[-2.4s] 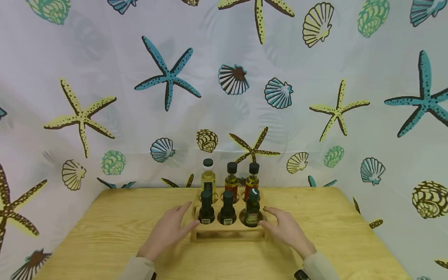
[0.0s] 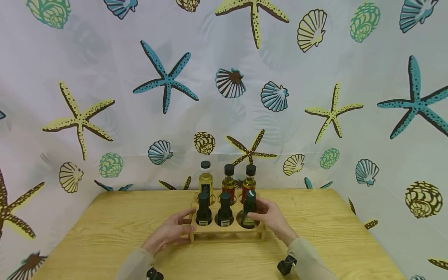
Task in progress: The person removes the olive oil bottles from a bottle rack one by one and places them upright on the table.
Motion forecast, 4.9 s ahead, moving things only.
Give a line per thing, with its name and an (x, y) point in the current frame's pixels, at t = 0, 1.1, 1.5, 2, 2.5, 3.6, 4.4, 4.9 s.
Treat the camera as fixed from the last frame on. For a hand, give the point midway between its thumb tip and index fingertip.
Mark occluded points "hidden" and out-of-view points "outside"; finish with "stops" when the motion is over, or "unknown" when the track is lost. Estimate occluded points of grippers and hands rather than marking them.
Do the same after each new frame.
green olive oil bottle: (249, 211) (250, 206) (255, 200) (262, 197) (270, 194) (278, 190) stops
right hand: (234, 199) (235, 193) (240, 188) (246, 186) (253, 183) (261, 178) stops

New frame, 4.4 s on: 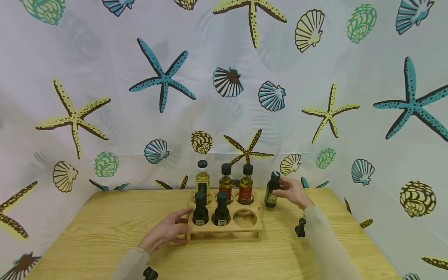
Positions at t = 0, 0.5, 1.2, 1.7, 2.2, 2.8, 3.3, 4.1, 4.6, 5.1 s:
right hand: (259, 179) (259, 180) (259, 179) (260, 177) (262, 184) (249, 192) (241, 192) (228, 198) (221, 200) (213, 200)

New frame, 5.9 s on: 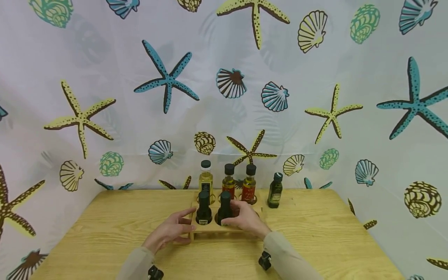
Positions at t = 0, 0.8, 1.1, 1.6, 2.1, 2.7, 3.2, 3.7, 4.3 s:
dark bottle with pale label: (225, 210) (226, 208) (226, 205) (232, 197) (238, 196) (248, 195) (258, 193) (267, 192) (276, 194)
right hand: (213, 203) (214, 199) (216, 194) (220, 188) (225, 187) (236, 186) (245, 185) (251, 184) (259, 186)

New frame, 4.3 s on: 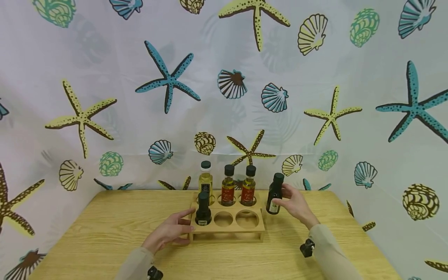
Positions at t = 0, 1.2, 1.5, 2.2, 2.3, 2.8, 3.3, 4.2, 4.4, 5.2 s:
dark bottle with pale label: (275, 194) (287, 199) (291, 198) (294, 195) stops
right hand: (258, 186) (269, 190) (274, 189) (277, 186) stops

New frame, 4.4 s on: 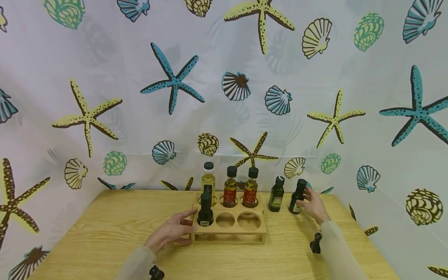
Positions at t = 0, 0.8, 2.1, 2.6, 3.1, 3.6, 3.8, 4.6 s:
right hand: (282, 186) (277, 195) (245, 198) (227, 202) (214, 206) (208, 203) (206, 202) (195, 202)

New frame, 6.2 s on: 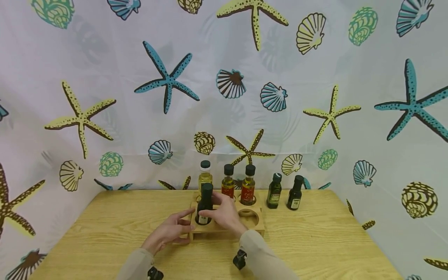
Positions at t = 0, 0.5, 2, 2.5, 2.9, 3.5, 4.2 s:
dark bottle with pale label: (205, 205) (209, 198) (246, 197) (251, 195) (255, 195) (262, 195) (272, 195)
right hand: (193, 195) (197, 190) (233, 187) (237, 187) (240, 187) (248, 187) (256, 188)

